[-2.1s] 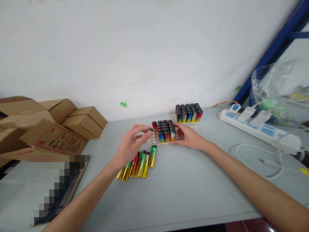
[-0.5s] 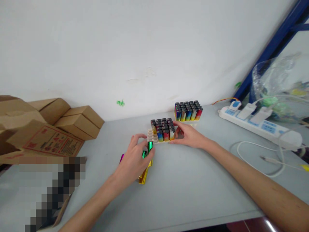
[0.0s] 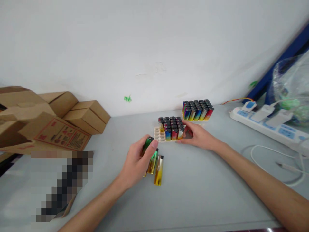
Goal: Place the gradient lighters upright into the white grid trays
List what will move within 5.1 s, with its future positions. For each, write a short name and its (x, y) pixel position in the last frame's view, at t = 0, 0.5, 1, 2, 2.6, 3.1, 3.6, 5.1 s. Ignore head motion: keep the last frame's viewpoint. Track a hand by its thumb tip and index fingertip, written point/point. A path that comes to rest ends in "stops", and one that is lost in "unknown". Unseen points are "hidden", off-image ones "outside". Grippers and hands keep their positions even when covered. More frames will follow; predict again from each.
green-gold gradient lighter: (147, 146) (147, 149) (149, 148) (147, 137) (160, 129) stops
silver-gold gradient lighter: (159, 170) (159, 170) (159, 170) (159, 170) (159, 170) (159, 170) (162, 165) (145, 144)
left hand: (156, 142)/(152, 152) (155, 146)/(148, 159) (159, 143)/(151, 155) (155, 135)/(154, 137) (163, 130)/(160, 125) (163, 129)/(157, 130) (165, 166)/(161, 167) (152, 141)/(145, 151)

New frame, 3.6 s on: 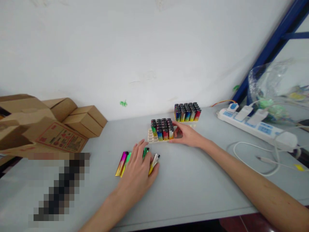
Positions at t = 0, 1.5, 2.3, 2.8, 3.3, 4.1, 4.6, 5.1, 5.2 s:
silver-gold gradient lighter: (154, 164) (138, 144) (137, 147) (151, 131) (153, 132) stops
green-gold gradient lighter: (145, 154) (145, 154) (145, 154) (145, 154) (145, 154) (147, 154) (139, 142) (137, 149) (138, 149)
left hand: (157, 164)/(153, 165) (145, 141)/(138, 150) (145, 142)/(137, 151) (150, 130)/(151, 128) (156, 133)/(153, 130) (153, 150)/(147, 153) (148, 140)/(145, 148) (146, 144)/(138, 155) (146, 145)/(138, 156)

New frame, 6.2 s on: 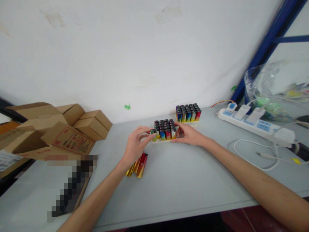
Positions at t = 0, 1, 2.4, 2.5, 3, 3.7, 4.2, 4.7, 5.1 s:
red-gold gradient lighter: (142, 166) (142, 166) (144, 146) (143, 147) (142, 149) (141, 137) (149, 126) stops
left hand: (155, 135)/(155, 132) (143, 153)/(138, 153) (154, 143)/(150, 154) (154, 144)/(149, 155) (151, 147)/(146, 157) (148, 134)/(149, 138) (155, 124)/(155, 123) (154, 126)/(153, 124) (153, 131)/(153, 127)

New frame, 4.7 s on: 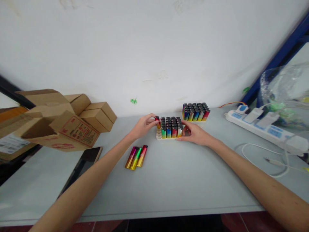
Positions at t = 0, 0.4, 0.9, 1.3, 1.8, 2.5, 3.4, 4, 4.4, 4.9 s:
red-gold gradient lighter: (142, 156) (142, 156) (144, 153) (148, 129) (148, 139) (149, 137) (159, 124) stops
green-gold gradient lighter: (136, 159) (136, 159) (136, 159) (136, 159) (136, 159) (136, 159) (136, 159) (136, 159) (136, 159) (158, 152)
magenta-gold gradient lighter: (131, 158) (131, 158) (131, 158) (131, 158) (131, 158) (131, 158) (131, 158) (131, 158) (131, 158) (152, 148)
left hand: (161, 122)/(159, 120) (160, 127)/(159, 123) (151, 148)/(145, 150) (154, 127)/(154, 128) (155, 136)/(149, 146) (156, 134)/(153, 139) (162, 125)/(161, 123) (149, 132)/(144, 132) (142, 155)/(137, 157) (154, 155)/(153, 152)

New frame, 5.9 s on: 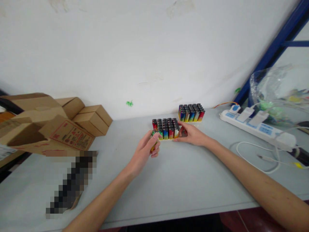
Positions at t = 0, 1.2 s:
left hand: (159, 134)/(161, 140) (156, 137)/(154, 140)

